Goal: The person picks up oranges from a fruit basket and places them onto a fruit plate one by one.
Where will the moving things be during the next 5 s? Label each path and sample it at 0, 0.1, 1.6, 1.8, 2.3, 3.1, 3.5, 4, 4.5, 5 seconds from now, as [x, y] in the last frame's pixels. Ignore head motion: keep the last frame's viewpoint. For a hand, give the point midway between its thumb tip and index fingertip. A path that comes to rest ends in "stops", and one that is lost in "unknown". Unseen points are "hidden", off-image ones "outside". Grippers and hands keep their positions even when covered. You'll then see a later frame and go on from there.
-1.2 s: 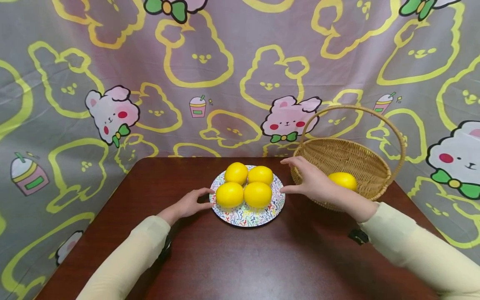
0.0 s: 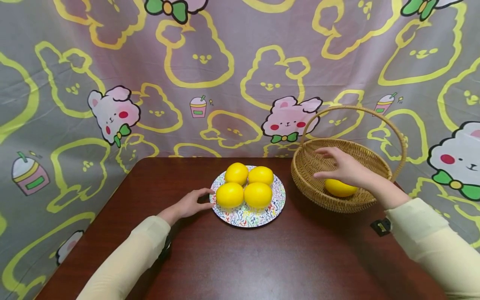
yellow citrus fruit: [341, 185] [341, 185] [341, 185] [341, 185] [341, 184] [340, 184] [340, 180] [339, 167] [338, 161] [332, 163]
right hand: [316, 164] [319, 163] [331, 175] [332, 178] [332, 182] [331, 183] [331, 177] [331, 165] [330, 159] [324, 161]

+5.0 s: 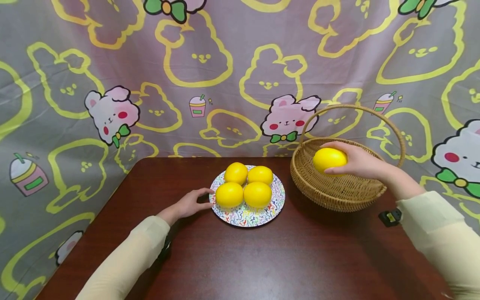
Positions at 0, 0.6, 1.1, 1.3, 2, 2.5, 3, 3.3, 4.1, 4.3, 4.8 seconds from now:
yellow citrus fruit: [331, 161] [315, 167] [299, 177] [292, 182] [266, 197] [252, 208] [249, 209] [249, 210] stops
right hand: [323, 160] [308, 166] [292, 176] [284, 183] [259, 197] [246, 209] [243, 211] [242, 210] [241, 214] stops

